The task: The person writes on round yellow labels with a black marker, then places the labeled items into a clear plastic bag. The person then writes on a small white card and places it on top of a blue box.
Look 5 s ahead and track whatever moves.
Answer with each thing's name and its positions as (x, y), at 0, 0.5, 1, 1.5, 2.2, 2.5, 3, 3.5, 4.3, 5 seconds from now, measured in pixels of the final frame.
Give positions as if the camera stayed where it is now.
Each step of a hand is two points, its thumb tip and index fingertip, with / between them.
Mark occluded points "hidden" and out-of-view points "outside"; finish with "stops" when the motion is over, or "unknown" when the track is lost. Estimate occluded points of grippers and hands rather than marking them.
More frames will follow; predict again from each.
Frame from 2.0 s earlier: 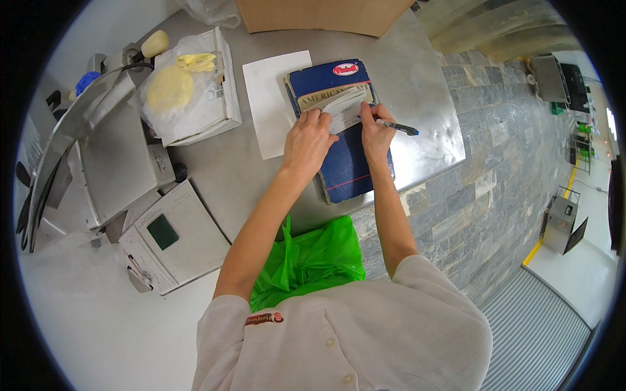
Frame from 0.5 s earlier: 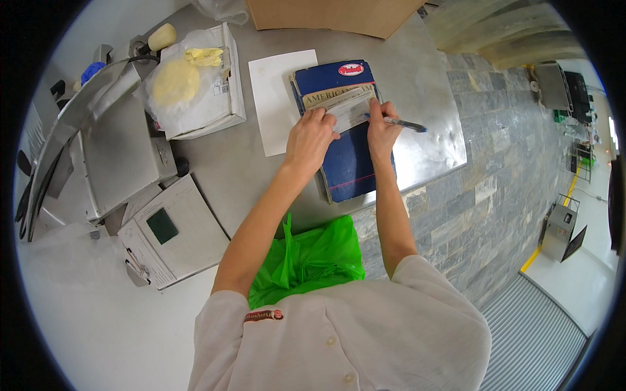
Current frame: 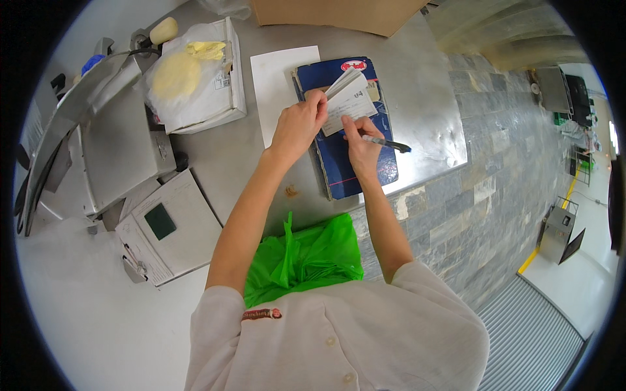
blue and black marker pen: (381, 142) (375, 141) (376, 140) (373, 140) (398, 124) (399, 123) (398, 122) (403, 122) (401, 123) (389, 136)
left hand: (324, 107)/(319, 102) (324, 105)/(319, 101) (324, 106)/(320, 100) (325, 108)/(320, 100) (339, 133)/(333, 116) (338, 134)/(333, 116) (339, 135)/(333, 116) (338, 134)/(332, 116) (337, 134)/(332, 117) (333, 126)/(327, 122)
right hand: (344, 119)/(347, 132) (340, 119)/(345, 129) (343, 117)/(349, 129) (346, 114)/(351, 126) (368, 100)/(370, 114) (367, 102)/(369, 115) (369, 101)/(371, 115) (371, 99)/(374, 113) (374, 98)/(377, 113) (361, 117)/(363, 130)

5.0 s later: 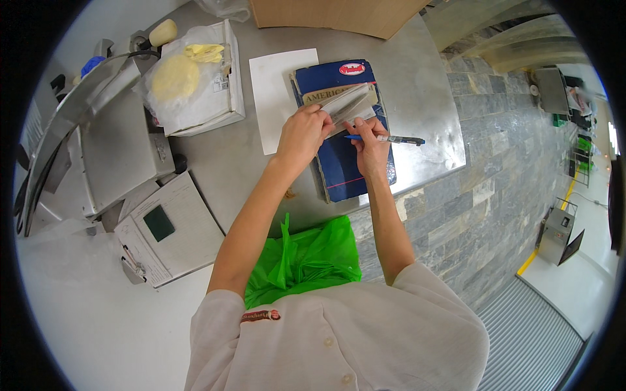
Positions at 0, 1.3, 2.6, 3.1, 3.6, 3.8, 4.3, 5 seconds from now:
blue and black marker pen: (387, 139) (372, 143) (395, 134) (397, 125) (395, 125) (397, 125) (396, 125) (403, 125)
left hand: (331, 128)/(325, 125) (322, 130)/(325, 111) (324, 131)/(327, 114) (336, 137)/(330, 115) unknown
right hand: (359, 119)/(361, 133) (339, 124)/(344, 134) (367, 108)/(368, 123) (366, 105)/(368, 118) (366, 104)/(369, 116) (367, 104)/(370, 117) (369, 103)/(373, 116) (381, 101)/(382, 116)

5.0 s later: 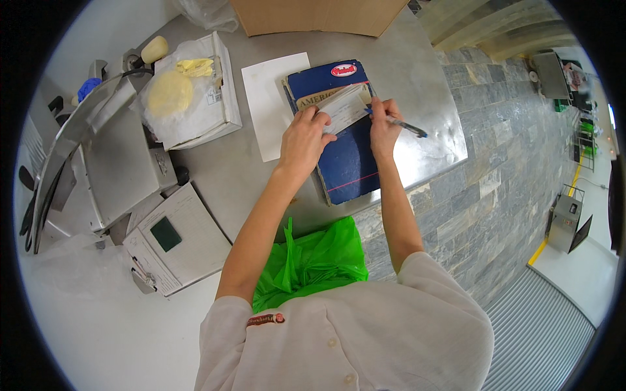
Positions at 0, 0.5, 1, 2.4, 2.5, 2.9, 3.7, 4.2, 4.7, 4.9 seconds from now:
blue and black marker pen: (399, 122) (374, 139) (370, 142) (373, 142) (374, 141) (395, 124) stops
left hand: (332, 138)/(324, 124) (314, 113)/(309, 108) (313, 110)/(308, 105) (316, 115)/(310, 108) (315, 114)/(309, 107) (330, 130)/(324, 120) (333, 136)/(325, 119) (333, 137)/(324, 117) stops
right hand: (375, 99)/(378, 115) (337, 120)/(344, 135) (335, 123)/(342, 134) (345, 117)/(351, 131) (346, 117)/(352, 131) (366, 103)/(369, 120) stops

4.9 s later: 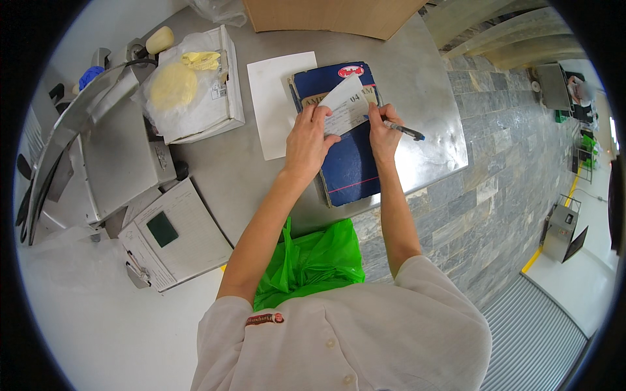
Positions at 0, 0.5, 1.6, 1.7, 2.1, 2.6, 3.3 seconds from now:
blue and black marker pen: (399, 127) (397, 129) (410, 139) (394, 138) (379, 141) (387, 105) (409, 113)
stack of small white printed cards: (345, 106) (346, 106) (344, 108) (345, 108) (340, 104) (342, 105) (279, 135)
left hand: (337, 138)/(329, 114) (337, 138)/(329, 114) (329, 118)/(324, 115) (325, 112)/(320, 110) (315, 102)/(311, 98) (319, 111)/(315, 106) (246, 117)/(248, 120)
right hand: (370, 106)/(374, 120) (374, 103)/(376, 117) (386, 109)/(386, 126) (364, 112)/(365, 128) (346, 119)/(349, 134) (365, 107)/(372, 97) (372, 114)/(370, 109)

